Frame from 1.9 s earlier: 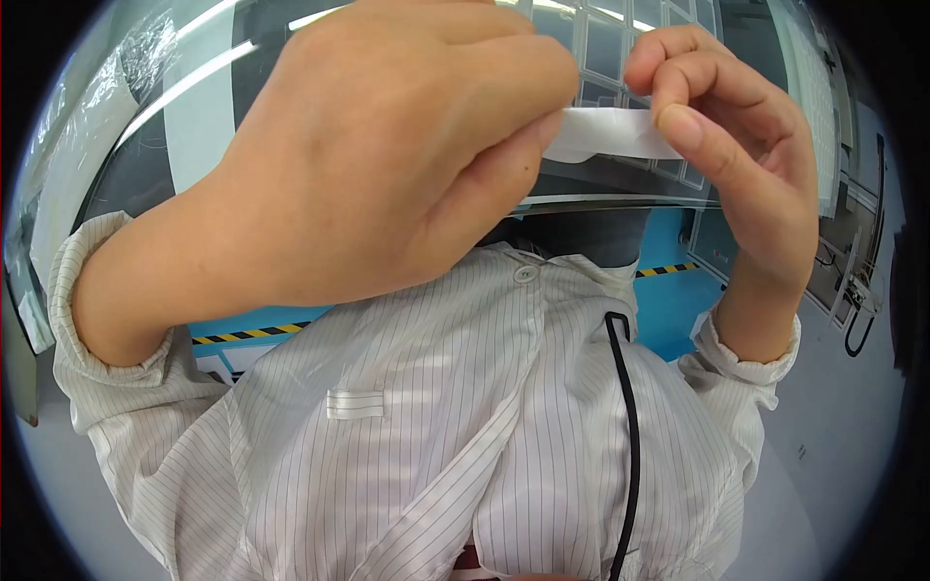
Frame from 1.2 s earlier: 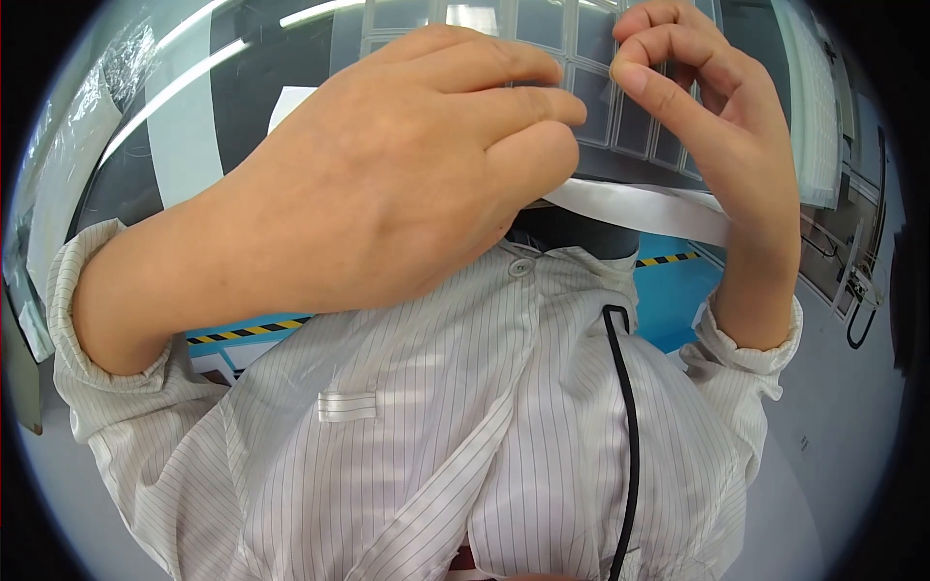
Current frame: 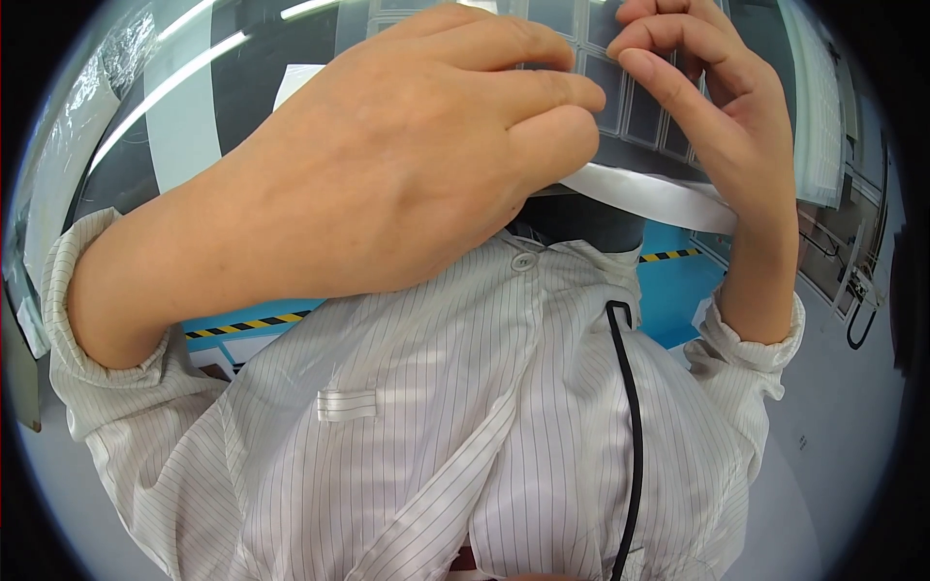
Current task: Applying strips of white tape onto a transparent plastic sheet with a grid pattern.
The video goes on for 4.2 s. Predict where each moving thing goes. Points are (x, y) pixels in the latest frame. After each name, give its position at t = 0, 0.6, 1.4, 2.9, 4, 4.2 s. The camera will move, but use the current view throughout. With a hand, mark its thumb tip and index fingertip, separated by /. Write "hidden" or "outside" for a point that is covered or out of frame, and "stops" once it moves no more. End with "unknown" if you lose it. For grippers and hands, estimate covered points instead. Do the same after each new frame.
long white tape backing strip: (610, 186) (611, 185) (698, 232) (615, 171) (616, 193) (626, 153)
left hand: (536, 177)/(541, 137) (548, 181)/(542, 132) (567, 216)/(575, 197) (477, 142)/(457, 126) (435, 174)/(429, 155) (502, 149)/(503, 125)
right hand: (616, 64)/(634, 64) (606, 60)/(628, 52) (735, 240)/(740, 226) (568, 18)/(600, 20) (666, 37)/(650, 19) (658, 155)/(658, 120)

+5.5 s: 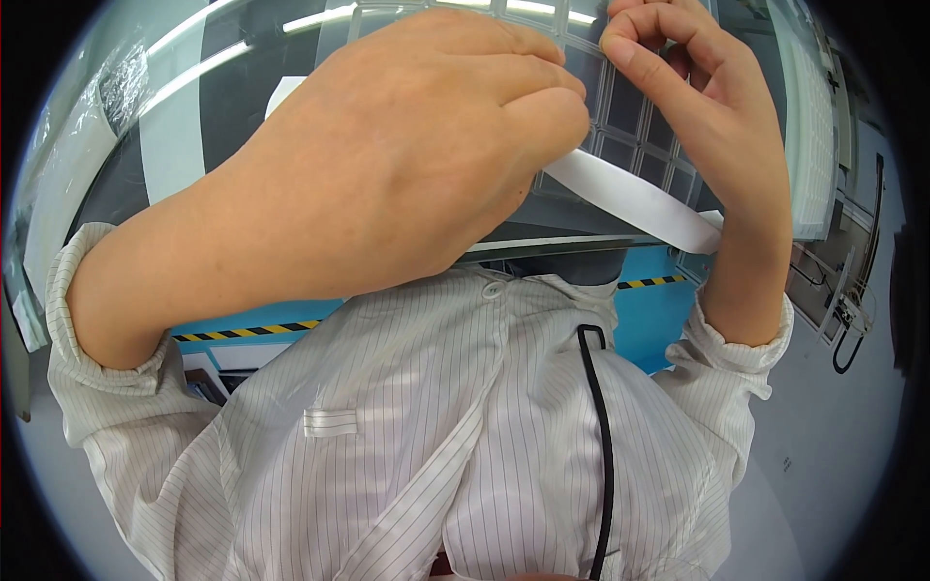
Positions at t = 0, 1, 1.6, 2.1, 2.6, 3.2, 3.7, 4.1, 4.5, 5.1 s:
long white tape backing strip: (596, 180) (597, 178) (564, 149) (544, 188) (584, 255) (610, 251) (610, 250) (606, 255) (624, 248) (626, 204)
left hand: (523, 156)/(534, 140) (523, 155)/(536, 135) (514, 142)/(521, 117) (474, 169)/(474, 150) (516, 211)/(540, 202) (555, 216)/(549, 203) (557, 231)/(567, 194) (561, 237)/(572, 198) (596, 189)/(613, 187) (525, 170)/(533, 151)
right hand: (683, 97)/(672, 96) (606, 43)/(605, 52) (593, 139)/(585, 103) (607, 191)/(613, 168) (707, 198)/(692, 187) (680, 175)/(672, 167) (618, 117)/(632, 116) (661, 154)/(656, 146) (637, 104)/(651, 97) (683, 147)/(673, 143)

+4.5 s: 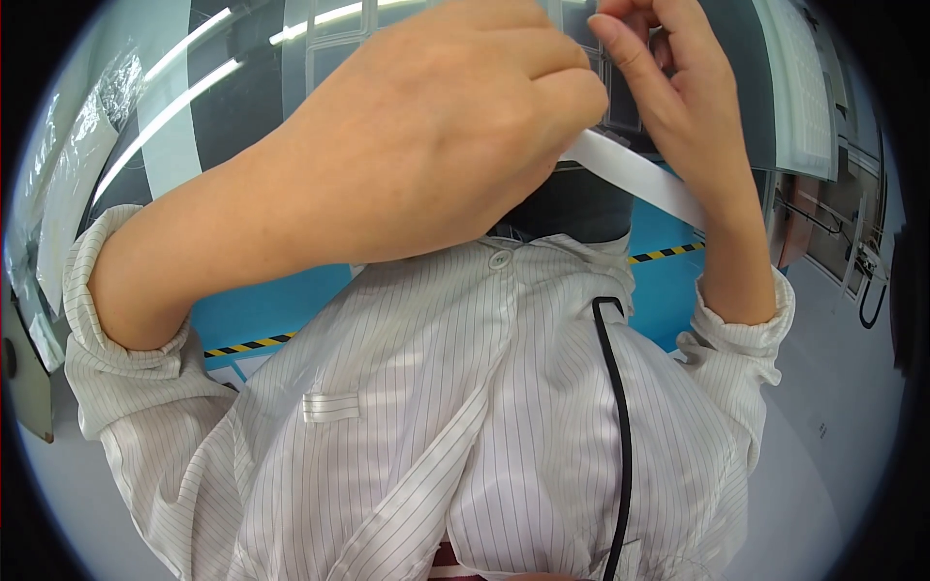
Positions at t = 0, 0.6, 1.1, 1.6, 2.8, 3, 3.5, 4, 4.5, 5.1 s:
long white tape backing strip: (610, 160) (601, 114) (598, 129) (595, 122) (615, 132) (614, 133) (613, 95) (592, 103) (615, 92) (652, 102)
left hand: (571, 109)/(582, 96) (495, 99)/(498, 79) (513, 109)/(538, 85) (510, 116)/(509, 96) (527, 88)/(537, 69) (534, 84)/(544, 65) (544, 85)/(551, 58) (543, 94)/(526, 70) (575, 80)/(556, 70) (577, 67)/(566, 58)
right hand: (601, 36)/(614, 27) (648, 56)/(638, 55) (570, 2)/(577, 9) outside/(576, 7) (588, 0)/(593, 7) (581, 14)/(593, 12) (625, 31)/(615, 22) (634, 101)/(641, 88) (655, 91)/(661, 83) (668, 9)/(668, 13)

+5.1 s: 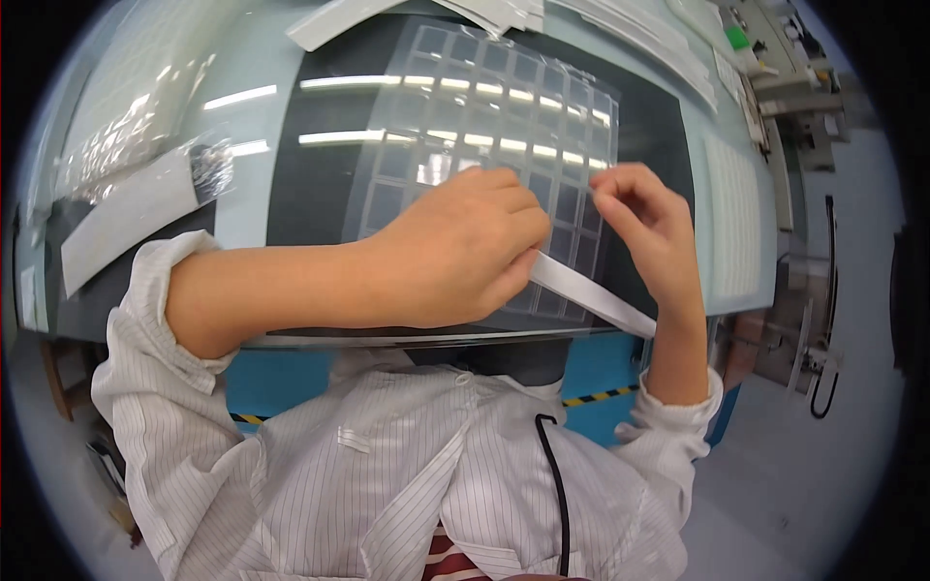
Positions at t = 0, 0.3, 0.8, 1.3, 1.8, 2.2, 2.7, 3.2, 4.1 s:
long white tape backing strip: (567, 283) (563, 273) (553, 267) (554, 266) (548, 268) (547, 269) (547, 275) (544, 276) (553, 268)
left hand: (523, 258)/(518, 250) (521, 247)/(531, 231) (516, 244)/(527, 234) (516, 245)/(526, 235) (510, 254)/(514, 238) (507, 260)/(509, 242) (513, 259)/(514, 242) (511, 258)/(514, 243) (520, 248)/(525, 245)
right hand: (605, 203)/(605, 205) (569, 176)/(574, 178) (553, 177)/(560, 180) (541, 176)/(546, 176) (554, 177)/(562, 182) (552, 175)/(559, 176) (558, 175)/(563, 174) (546, 173)/(555, 171) (576, 263)/(578, 255)

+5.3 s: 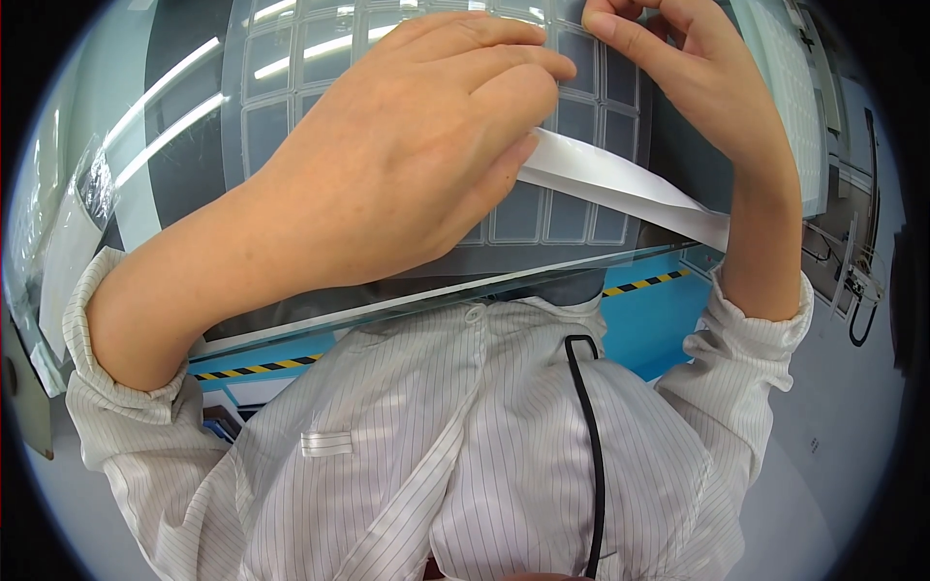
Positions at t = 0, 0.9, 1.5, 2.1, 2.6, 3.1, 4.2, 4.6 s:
long white tape backing strip: (581, 170) (584, 174) (586, 172) (595, 195) (589, 207) (598, 211) (586, 209) (591, 215)
left hand: (543, 130)/(553, 109) (554, 145)/(576, 91) (562, 130)/(567, 108) (494, 168)/(504, 149) (528, 169)/(536, 155) (569, 183)/(603, 141) (523, 190)/(547, 144) (557, 156)/(575, 146)
right hand: (586, 22)/(598, 27) (593, 24)/(591, 27) (630, 44)/(637, 43) (677, 155)/(663, 153) (600, 86)/(605, 88) (662, 137)/(652, 125) (595, 82)/(604, 83) (619, 77)/(632, 73)

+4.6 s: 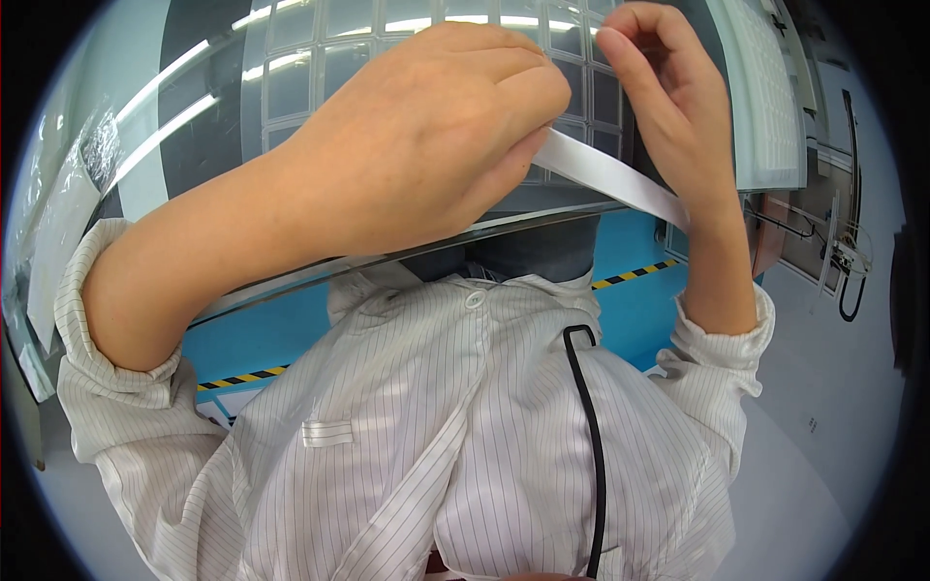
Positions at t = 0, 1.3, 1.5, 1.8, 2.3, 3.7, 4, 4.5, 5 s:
long white tape backing strip: (584, 164) (572, 210) (568, 214) (566, 215) (586, 214) (586, 180) (601, 215) (593, 222) hidden
left hand: (549, 116)/(565, 103) (501, 179)/(526, 170) (496, 184)/(520, 176) (509, 190)/(513, 176) (528, 197)/(536, 181) (560, 166)/(559, 141) (549, 192)/(558, 176) (549, 195)/(563, 188) unknown
right hand: (599, 53)/(610, 50) (578, 106)/(586, 109) (572, 106)/(580, 109) (566, 113)/(582, 110) (639, 157)/(629, 148) (610, 177)/(617, 156) (648, 117)/(648, 120) (611, 122)/(615, 117) (597, 126)/(601, 122)

